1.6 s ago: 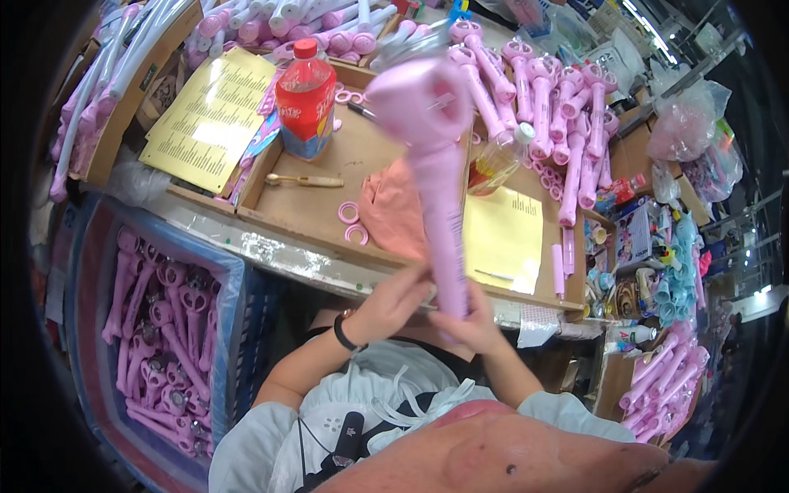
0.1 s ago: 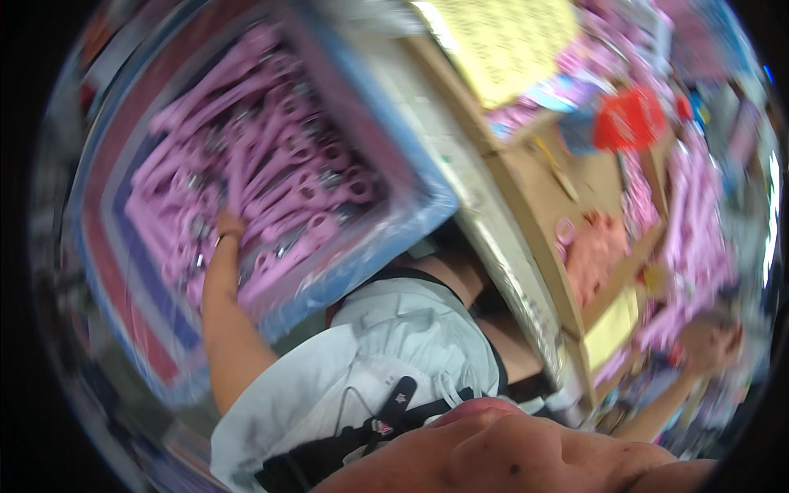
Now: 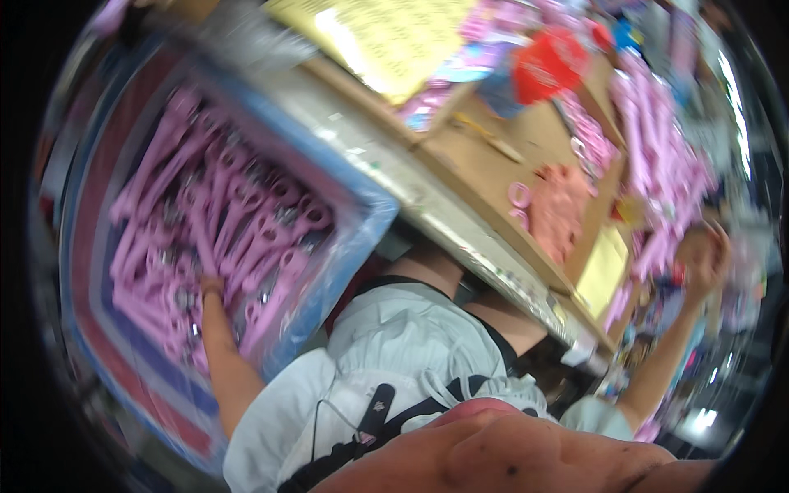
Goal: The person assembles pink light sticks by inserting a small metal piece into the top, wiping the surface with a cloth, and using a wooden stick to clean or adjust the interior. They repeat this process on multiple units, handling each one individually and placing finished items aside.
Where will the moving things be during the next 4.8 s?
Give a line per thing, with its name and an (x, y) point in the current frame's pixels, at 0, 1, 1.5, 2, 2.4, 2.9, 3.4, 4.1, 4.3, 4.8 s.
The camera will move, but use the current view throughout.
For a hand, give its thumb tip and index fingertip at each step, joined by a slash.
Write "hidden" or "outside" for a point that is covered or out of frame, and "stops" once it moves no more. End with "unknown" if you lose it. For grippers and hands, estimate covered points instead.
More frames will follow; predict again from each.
pink light stick with silver crown: (201, 234) (527, 185) (576, 249) (583, 246) (522, 260) (513, 251) (474, 232) (521, 291) (532, 302) (529, 302)
orange cloth: (558, 212) (634, 200) (617, 242) (544, 289) (502, 320) (478, 329) (537, 292) (595, 280) (609, 262) (597, 256)
left hand: (223, 273)/(202, 267) (458, 342)/(457, 304) (516, 325)/(519, 289) (524, 336)/(528, 309) (526, 305)/(555, 186) (488, 222)/(520, 156) (441, 144)/(508, 136) (553, 279)/(549, 205) (555, 304)/(563, 231) (560, 310)/(553, 249)
right hand: (710, 242)/(721, 224) (676, 242)/(677, 222) (615, 230)/(609, 219) (538, 298)/(538, 269) (489, 333)/(511, 292) (503, 299)/(483, 296) (557, 300)/(550, 282) (565, 268)/(574, 254) (605, 249)/(599, 227) (580, 250)/(573, 236)

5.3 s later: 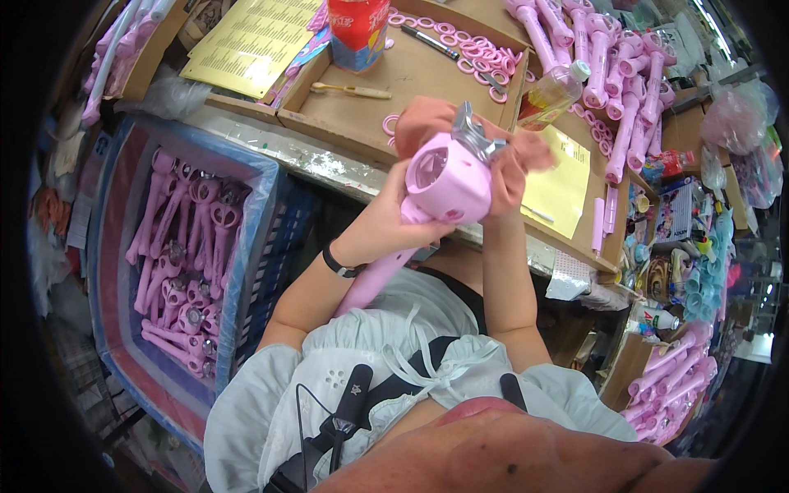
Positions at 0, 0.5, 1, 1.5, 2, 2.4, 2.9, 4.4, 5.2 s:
pink light stick with silver crown: (413, 222) (413, 207) (410, 215) (377, 212) (367, 209) (380, 212) (388, 206) (396, 211) (396, 207)
orange cloth: (499, 148) (485, 187) (503, 156) (454, 196) (468, 117) (475, 111) stops
scraper blade with taped handle: (499, 232) (499, 232) (499, 232) (499, 232) (499, 232) (499, 225) hidden (470, 152) (500, 157)
left hand: (442, 229)/(427, 161) (406, 169)/(406, 148) (392, 159)/(442, 193) (339, 158)/(407, 167) (340, 154)/(406, 191) (357, 157)/(410, 182) (379, 142)/(434, 165) (382, 148)/(439, 173) (382, 145)/(440, 173)
right hand: (487, 161)/(480, 135) (453, 161)/(479, 136) (497, 150)/(480, 133) (422, 199)/(436, 165) (466, 136)/(492, 109) (485, 217)/(488, 210) (503, 250)/(508, 241) (469, 182)/(476, 178) (481, 175)/(494, 173)

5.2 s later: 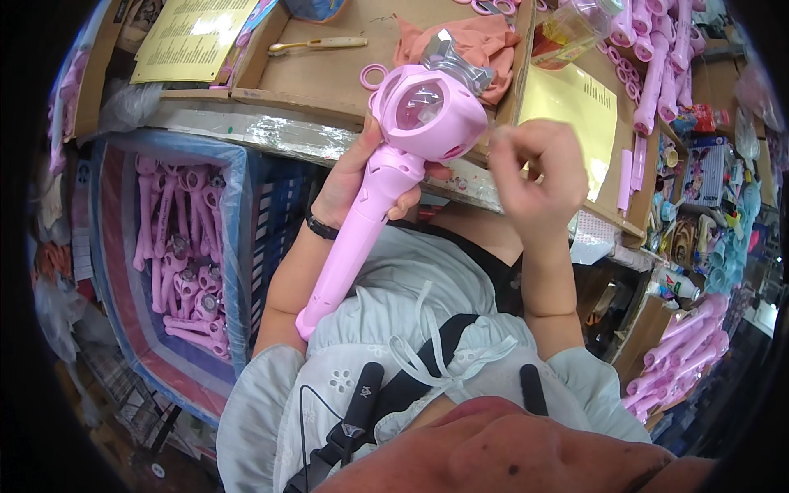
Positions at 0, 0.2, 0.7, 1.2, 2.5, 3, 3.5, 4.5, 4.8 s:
pink light stick with silver crown: (385, 182) (386, 182) (386, 182) (385, 183) (371, 179) (376, 181) (371, 158) (408, 129) (400, 133)
scraper blade with taped handle: (515, 154) (514, 133) (522, 168) (474, 153) (491, 154) (486, 173) (408, 192) (472, 195) (425, 252)
left hand: (357, 110)/(437, 133) (358, 109)/(437, 133) (359, 112)/(435, 132) (358, 115)/(433, 129) (348, 122)/(399, 139) (359, 154)/(385, 136) (336, 161)/(384, 163) (363, 145)/(429, 165) (359, 147)/(423, 168)
right hand: (488, 140)/(505, 139) (485, 139)/(501, 139) (488, 141)/(504, 141) (469, 153)/(487, 152) (500, 156)/(484, 136) (498, 177)/(487, 161) (417, 190)/(414, 179) (475, 200)/(478, 184) (423, 254)/(428, 246)

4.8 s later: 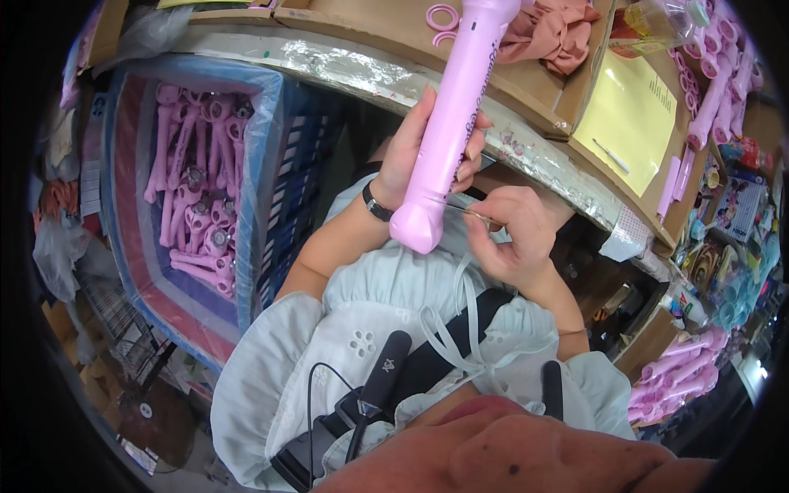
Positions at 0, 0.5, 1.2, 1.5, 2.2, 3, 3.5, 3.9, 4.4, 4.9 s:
pink light stick with silver crown: (466, 80) (461, 88) (460, 89) (462, 88) (460, 89) (462, 100) (464, 104) (468, 107) stops
scraper blade with taped handle: (472, 214) (477, 203) (445, 218) (497, 181) (486, 178) (452, 247) (460, 257) (461, 258) (456, 261) (467, 247)
left hand: (416, 87)/(485, 123) (417, 86)/(491, 118) (415, 86)/(492, 114) (416, 86)/(492, 112) (416, 84)/(488, 113) (423, 82)/(495, 115) (426, 82)/(499, 116) (431, 80)/(504, 115) (437, 81)/(506, 113) (439, 79)/(507, 115)
right hand: (468, 216)/(478, 209) (469, 203)/(482, 196) (461, 213)/(471, 208) (486, 185)/(498, 175) (474, 175)/(483, 171) (459, 249)/(464, 243) (457, 259)/(466, 256) (460, 258)/(470, 256) (463, 259)/(470, 256) (470, 248)/(483, 244)

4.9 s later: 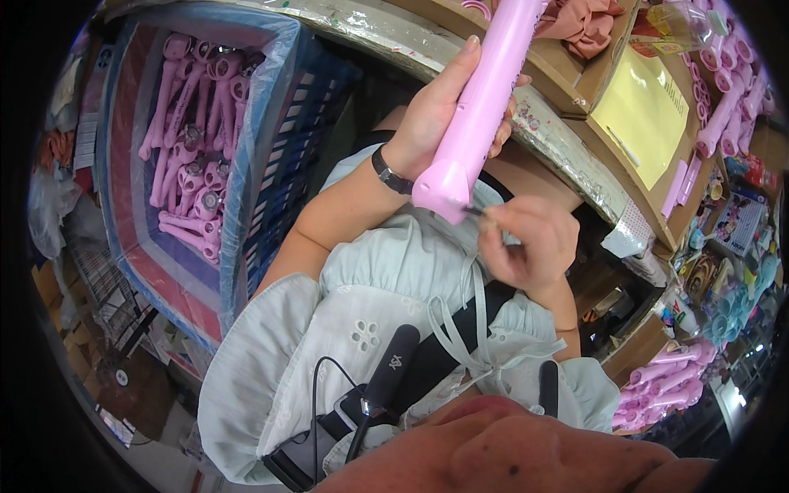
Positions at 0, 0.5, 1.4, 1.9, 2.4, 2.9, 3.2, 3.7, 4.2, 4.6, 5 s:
pink light stick with silver crown: (494, 71) (497, 71) (504, 59) (501, 35) (486, 35) (474, 31) (473, 31) (473, 26) (462, 34) (472, 42) (471, 45)
scraper blade with taped handle: (477, 212) (467, 223) (514, 182) (531, 168) (546, 155) (559, 144) (547, 135) (527, 126) (529, 115) (484, 76) (488, 83)
left hand: (465, 38)/(528, 84) (468, 39)/(527, 85) (465, 50)/(517, 85) (421, 59)/(496, 74) (433, 63)/(467, 69) (423, 49)/(489, 77) (433, 55)/(490, 74) (425, 74)/(474, 60) (427, 61)/(483, 67) (428, 55)/(474, 92) (423, 52)/(472, 106)
right hand: (479, 215)/(496, 208) (472, 224)/(484, 217) (503, 176)/(514, 165) (432, 219)/(428, 205) (420, 208)/(420, 197) (569, 151)/(557, 136) (552, 144)/(546, 133) (528, 140)/(526, 132) (527, 129)/(530, 123) (490, 89)/(502, 81) (494, 86)/(510, 81)

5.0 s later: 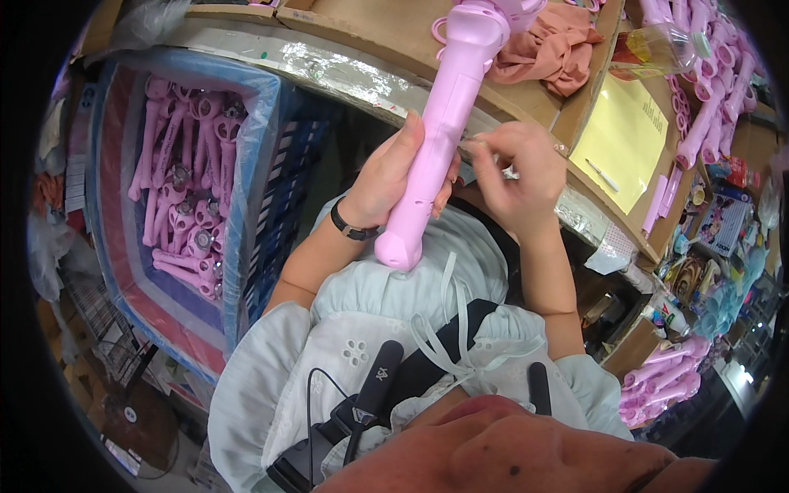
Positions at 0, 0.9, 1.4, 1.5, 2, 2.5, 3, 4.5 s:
pink light stick with silver crown: (451, 99) (440, 102) (440, 102) (441, 99) (469, 96) (426, 78) (424, 74) (427, 106)
scraper blade with taped handle: (469, 143) (472, 152) (474, 158) (457, 160) (544, 165) (535, 169) (540, 174) (540, 174)
left hand: (404, 111)/(453, 159) (397, 105)/(471, 120) (397, 108)/(472, 122) (397, 107)/(470, 123) (469, 188)/(442, 103) (376, 123)/(445, 130) (432, 150)/(413, 93) (345, 85)/(393, 11)
right hand: (474, 139)/(490, 135) (463, 164)/(473, 159) (462, 159)/(473, 156) (462, 163)/(468, 163) (540, 173)/(550, 171) (522, 172)/(543, 170) (400, 224)/(406, 177) (444, 252)/(442, 214)

